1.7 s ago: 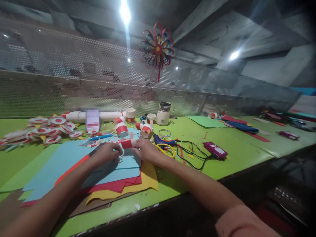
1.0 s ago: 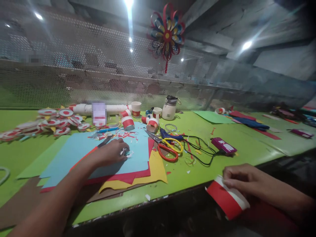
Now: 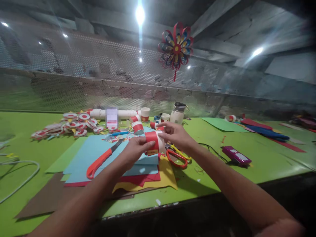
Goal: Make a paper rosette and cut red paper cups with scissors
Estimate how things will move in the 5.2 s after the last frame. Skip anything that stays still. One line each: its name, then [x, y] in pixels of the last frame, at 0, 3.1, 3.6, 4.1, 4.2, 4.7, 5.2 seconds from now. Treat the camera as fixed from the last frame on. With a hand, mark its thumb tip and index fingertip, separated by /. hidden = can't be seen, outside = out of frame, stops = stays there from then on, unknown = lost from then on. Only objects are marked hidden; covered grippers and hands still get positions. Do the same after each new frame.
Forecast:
red paper cup wall with gold label: [154, 143] [137, 135] [137, 135] [139, 136] [140, 136] stops
scissors with red and yellow handles: [174, 156] hidden [159, 163] [161, 163] stops
left hand: [157, 143]/[158, 145] [133, 129]/[129, 134] [134, 129]/[129, 134] [139, 130]/[132, 137] [139, 131]/[133, 137] [142, 133]/[135, 139] [143, 133]/[136, 140]

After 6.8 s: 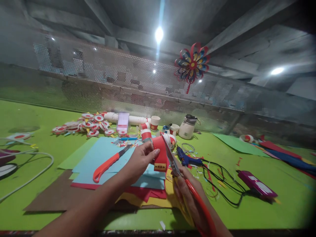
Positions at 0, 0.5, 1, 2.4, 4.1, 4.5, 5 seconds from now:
red paper cup wall with gold label: [160, 153] [158, 153] [157, 154] [151, 144] [150, 139] [151, 141] [152, 142]
scissors with red and yellow handles: [179, 176] [178, 176] [181, 171] [188, 150] [165, 171] [168, 172] [169, 173]
right hand: [176, 174]/[170, 173] [175, 175]/[169, 174] [179, 171]/[177, 176] [175, 149]/[180, 144] [159, 169]/[156, 166] [162, 171]/[158, 165] [163, 170]/[159, 165]

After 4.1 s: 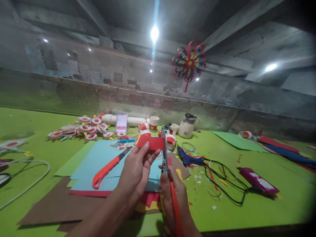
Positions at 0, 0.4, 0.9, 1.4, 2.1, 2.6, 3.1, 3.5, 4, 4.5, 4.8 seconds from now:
red paper cup wall with gold label: [150, 142] [152, 143] [153, 144] [150, 143] [155, 152] [155, 151] [154, 151] [154, 151] [155, 153] stops
scissors with red and yellow handles: [167, 174] [170, 175] [171, 175] [176, 174] [189, 195] [189, 196] [188, 195] [188, 195] [189, 199] [185, 196] [185, 197]
left hand: [149, 143]/[147, 148] [152, 143]/[149, 149] [153, 144]/[151, 150] [153, 143]/[150, 145] [158, 150]/[158, 148] [158, 149]/[158, 147] [158, 149]/[158, 148] [158, 150]/[158, 148] [158, 149]/[157, 149] [159, 151]/[157, 152] [159, 152]/[156, 154]
right hand: [161, 173]/[158, 168] [164, 174]/[160, 168] [166, 173]/[161, 168] [176, 172]/[166, 171] [187, 196]/[175, 191] [183, 196]/[173, 190] [184, 196]/[172, 189] [184, 197]/[172, 190] [182, 200]/[173, 194] [180, 197]/[169, 188] [178, 198]/[169, 190]

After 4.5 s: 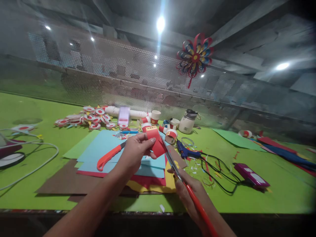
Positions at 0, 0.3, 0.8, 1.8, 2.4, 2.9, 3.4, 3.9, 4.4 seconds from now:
red paper cup wall with gold label: [156, 142] [155, 142] [155, 142] [155, 144] [157, 146] [151, 155] [155, 160] [154, 160] [153, 161]
scissors with red and yellow handles: [180, 179] [180, 180] [179, 181] [174, 179] [174, 177] [187, 186] [190, 188] [189, 189] [187, 186]
left hand: [159, 140]/[157, 141] [159, 140]/[156, 142] [159, 140]/[158, 140] [159, 141]/[160, 141] [159, 141]/[160, 143] [157, 145]/[159, 151] [161, 153]/[164, 160] [159, 153]/[162, 160] [163, 155]/[165, 161]
right hand: [176, 178]/[166, 173] [174, 179]/[166, 175] [176, 176]/[166, 178] [169, 175]/[162, 177] [168, 172]/[162, 177] [186, 185]/[175, 185] [187, 189]/[188, 200] [185, 190]/[179, 191] [180, 187]/[175, 186]

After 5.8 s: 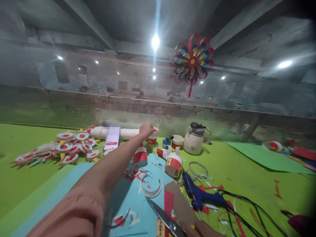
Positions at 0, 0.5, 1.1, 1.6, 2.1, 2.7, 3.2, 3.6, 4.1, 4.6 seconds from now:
red paper cup with round gold emblem: [173, 165] [173, 165] [173, 165] [168, 163] [152, 195] [147, 194] [146, 198] [139, 199] [126, 182] [125, 178]
left hand: [154, 129]/[153, 126] [151, 129]/[150, 127] outside outside [152, 223]/[146, 188] [137, 232]/[135, 172] [124, 207]/[132, 215] [128, 208]/[137, 205] [117, 197]/[118, 198] [108, 184]/[109, 183]

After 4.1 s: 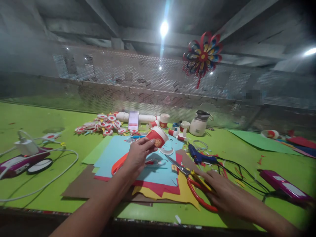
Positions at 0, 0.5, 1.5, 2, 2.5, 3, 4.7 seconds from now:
scissors with red and yellow handles: [192, 178] [195, 173] [188, 171] [188, 171] [188, 171] [188, 173] hidden
red paper cup with round gold emblem: [157, 138] [155, 137] [159, 140] [159, 141] [159, 141] [159, 141] [163, 145]
left hand: [156, 140]/[155, 143] [148, 137]/[147, 137] [155, 139]/[150, 144] [154, 141]/[152, 143] [155, 141]/[151, 145] [156, 141]/[151, 144] [161, 144]/[155, 148]
right hand: [207, 190]/[194, 178] [196, 178]/[189, 168] [190, 175]/[180, 171] [188, 173]/[179, 169] [187, 174]/[178, 168] [186, 174]/[180, 175] unknown

